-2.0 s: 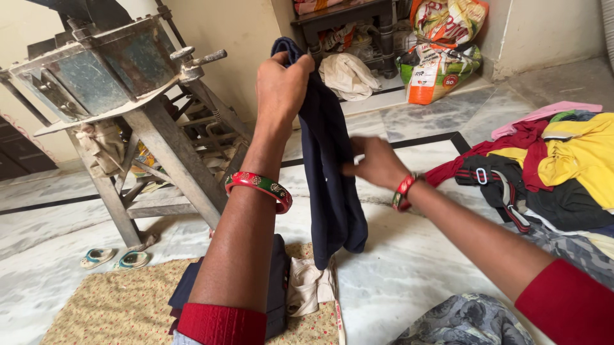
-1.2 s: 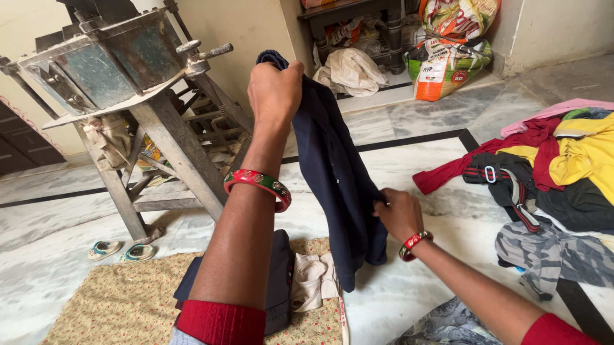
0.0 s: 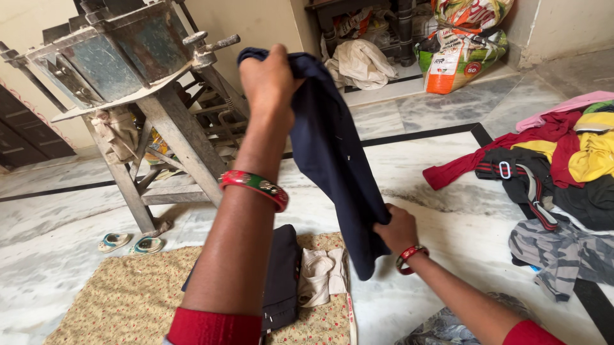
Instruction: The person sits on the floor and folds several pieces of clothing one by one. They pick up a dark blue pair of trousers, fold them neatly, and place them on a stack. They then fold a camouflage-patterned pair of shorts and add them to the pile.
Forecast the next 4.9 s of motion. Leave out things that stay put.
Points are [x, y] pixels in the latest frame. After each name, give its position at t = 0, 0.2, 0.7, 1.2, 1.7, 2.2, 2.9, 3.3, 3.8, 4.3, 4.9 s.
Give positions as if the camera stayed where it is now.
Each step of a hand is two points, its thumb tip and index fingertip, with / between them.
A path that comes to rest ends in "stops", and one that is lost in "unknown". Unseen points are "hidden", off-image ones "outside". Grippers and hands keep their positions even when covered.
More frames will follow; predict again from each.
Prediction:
dark blue trousers: [331, 158] [325, 162] [327, 177] [348, 226] [350, 242] [351, 241] [379, 239] [364, 243] [363, 244] [363, 247] [376, 233]
left hand: [279, 46]/[286, 61] [253, 63]/[257, 71] [243, 133]/[246, 130] [268, 220]/[261, 195] [278, 235]/[269, 218] [281, 238]/[272, 221] [312, 244]/[305, 233] [313, 245]/[302, 231] [313, 244]/[304, 231] [310, 243]/[302, 231] [323, 233]/[313, 218]
right hand: [375, 224]/[378, 211] [395, 222]/[397, 216] [444, 208]/[443, 203] [454, 235]/[449, 220] [436, 229]/[448, 226] [437, 231]/[442, 234] [462, 213]/[463, 196] [413, 221]/[411, 215] [402, 251]/[399, 231] [412, 241]/[424, 239] [425, 219]/[428, 207]

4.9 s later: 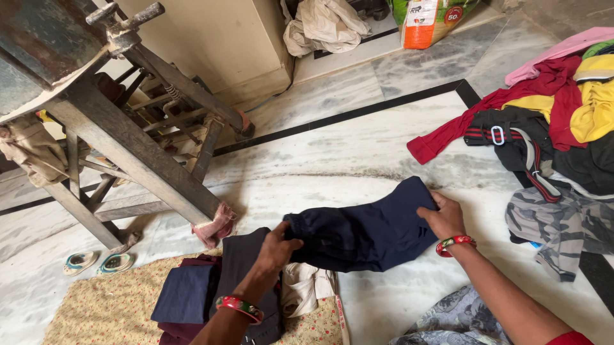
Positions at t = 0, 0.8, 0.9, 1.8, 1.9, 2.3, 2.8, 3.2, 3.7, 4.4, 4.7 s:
dark blue trousers: [363, 234] [350, 255] [351, 254] [339, 237] [339, 237] [336, 208] [317, 203] [342, 208] [339, 210] [332, 208] [326, 207]
left hand: [301, 243]/[289, 223] [306, 263]/[295, 244] [308, 260]/[295, 241] [335, 221]/[322, 220] [327, 224]/[318, 218] [311, 215]/[306, 207] [291, 198]/[299, 193] [292, 187]/[258, 161] [299, 262]/[291, 227] [295, 263]/[273, 238] [283, 196]/[308, 206]
right hand: [418, 210]/[420, 194] [392, 231]/[403, 230] [386, 241]/[398, 240] [330, 234]/[328, 201] [335, 225]/[327, 194] [309, 261]/[311, 208] [378, 192]/[331, 214] [340, 206]/[348, 213] [352, 193]/[346, 200] [350, 184]/[339, 192] [344, 187]/[329, 193]

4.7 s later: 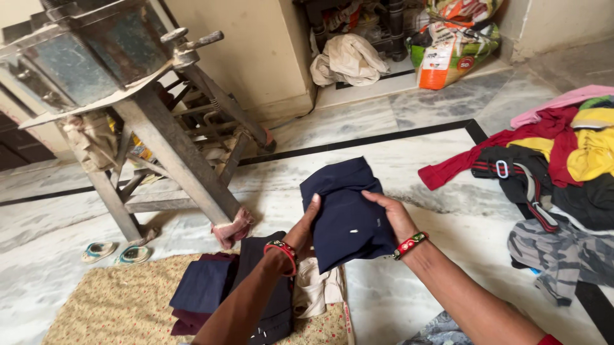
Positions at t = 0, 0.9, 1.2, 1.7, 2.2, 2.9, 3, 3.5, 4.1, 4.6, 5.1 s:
dark blue trousers: [345, 213] [325, 215] [312, 242] [277, 251] [267, 269] stops
left hand: [315, 196]/[330, 210] [281, 231]/[284, 237] [271, 265]/[276, 264] [233, 281]/[227, 266] [219, 285]/[204, 271] [266, 277]/[247, 266] [268, 276]/[250, 265] [276, 274]/[255, 259] [441, 215]/[423, 203] [533, 214]/[513, 200] [570, 218]/[547, 201]
right hand: [367, 193]/[352, 198] [328, 224]/[327, 223] [304, 251]/[306, 251] [264, 269]/[268, 262] [267, 262]/[284, 239] [257, 301]/[255, 267] [257, 299]/[256, 266] [300, 297]/[307, 262] [442, 224]/[457, 203] [519, 211]/[535, 197] [558, 205]/[576, 197]

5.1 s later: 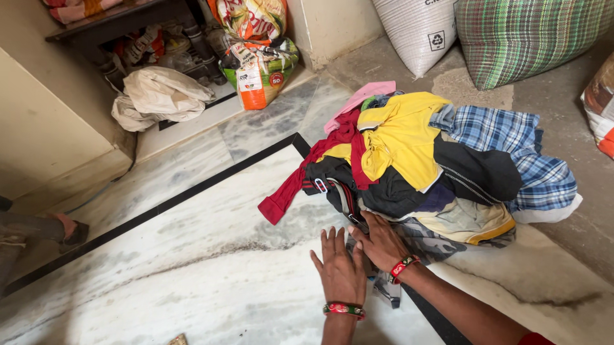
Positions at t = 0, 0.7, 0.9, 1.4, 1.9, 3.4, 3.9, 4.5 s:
grey camouflage garment: [413, 244] [413, 244] [413, 244] [391, 254] [401, 245] [237, 243] [211, 299] [225, 305]
left hand: [357, 245]/[340, 230] [363, 254]/[346, 239] [364, 257]/[346, 243] [355, 261]/[342, 249] [354, 278]/[340, 250] [184, 230]/[181, 217] [50, 277]/[67, 282] outside/[4, 329]
right hand: [351, 228]/[365, 210] [363, 223]/[376, 207] [365, 220]/[378, 204] [382, 231]/[381, 225] [364, 270]/[359, 253] [180, 161]/[174, 164] [169, 199]/[161, 204] [139, 263]/[148, 245]

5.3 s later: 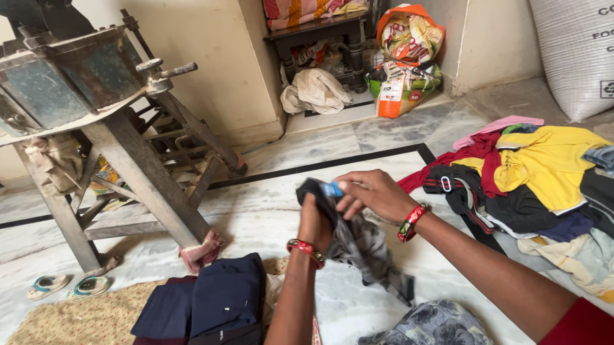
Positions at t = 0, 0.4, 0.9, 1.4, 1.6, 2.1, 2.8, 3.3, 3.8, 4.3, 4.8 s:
grey camouflage garment: [357, 240] [340, 227] [355, 247] [354, 227] [352, 226] [348, 240] [380, 256] [371, 258] [387, 250] [372, 246] [371, 241]
left hand: [314, 189]/[335, 186] [297, 151]/[322, 157] [320, 165]/[319, 177] [336, 258]/[328, 247] [340, 253]/[336, 256] [302, 238]/[309, 251] [349, 255]/[344, 244] [339, 258]/[338, 240] [374, 262]/[378, 259] [366, 240]/[369, 238] [382, 225]/[381, 223]
right hand: [343, 186]/[334, 186] [372, 205]/[370, 186] [355, 197]/[366, 210] [352, 161]/[346, 169] [352, 156]/[347, 167] [373, 202]/[375, 203] [363, 261]/[362, 247] [379, 248]/[375, 251] [379, 250]/[372, 254] [380, 268]/[375, 273] [383, 245]/[381, 230]

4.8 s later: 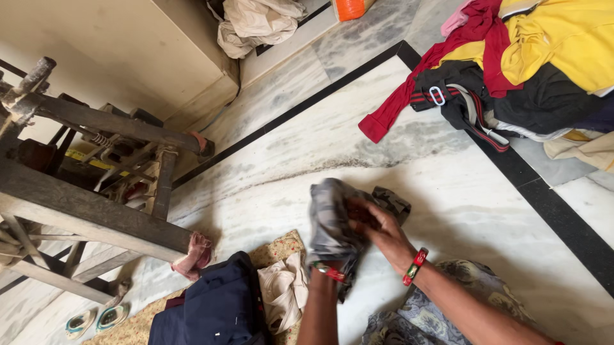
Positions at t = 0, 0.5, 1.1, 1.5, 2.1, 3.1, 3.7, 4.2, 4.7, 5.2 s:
grey camouflage garment: [341, 225] [353, 234] [343, 231] [344, 235] [321, 241] [335, 248] [326, 251] [324, 269] [316, 262] [318, 261]
left hand: [348, 202]/[347, 198] [360, 213]/[359, 208] [342, 193]/[342, 187] [351, 201]/[350, 196] [326, 213]/[327, 207] [342, 235]/[345, 231] [315, 222]/[319, 219] [304, 216]/[307, 212] [294, 213]/[297, 209] [293, 203]/[298, 196]
right hand: [356, 226]/[351, 205] [371, 217]/[364, 214] [359, 263]/[349, 261] [365, 221]/[363, 199] [357, 252]/[361, 264] [356, 242]/[355, 241] [354, 255]/[356, 261] [360, 295]/[358, 300] [349, 266]/[354, 274] [348, 247]/[341, 242]

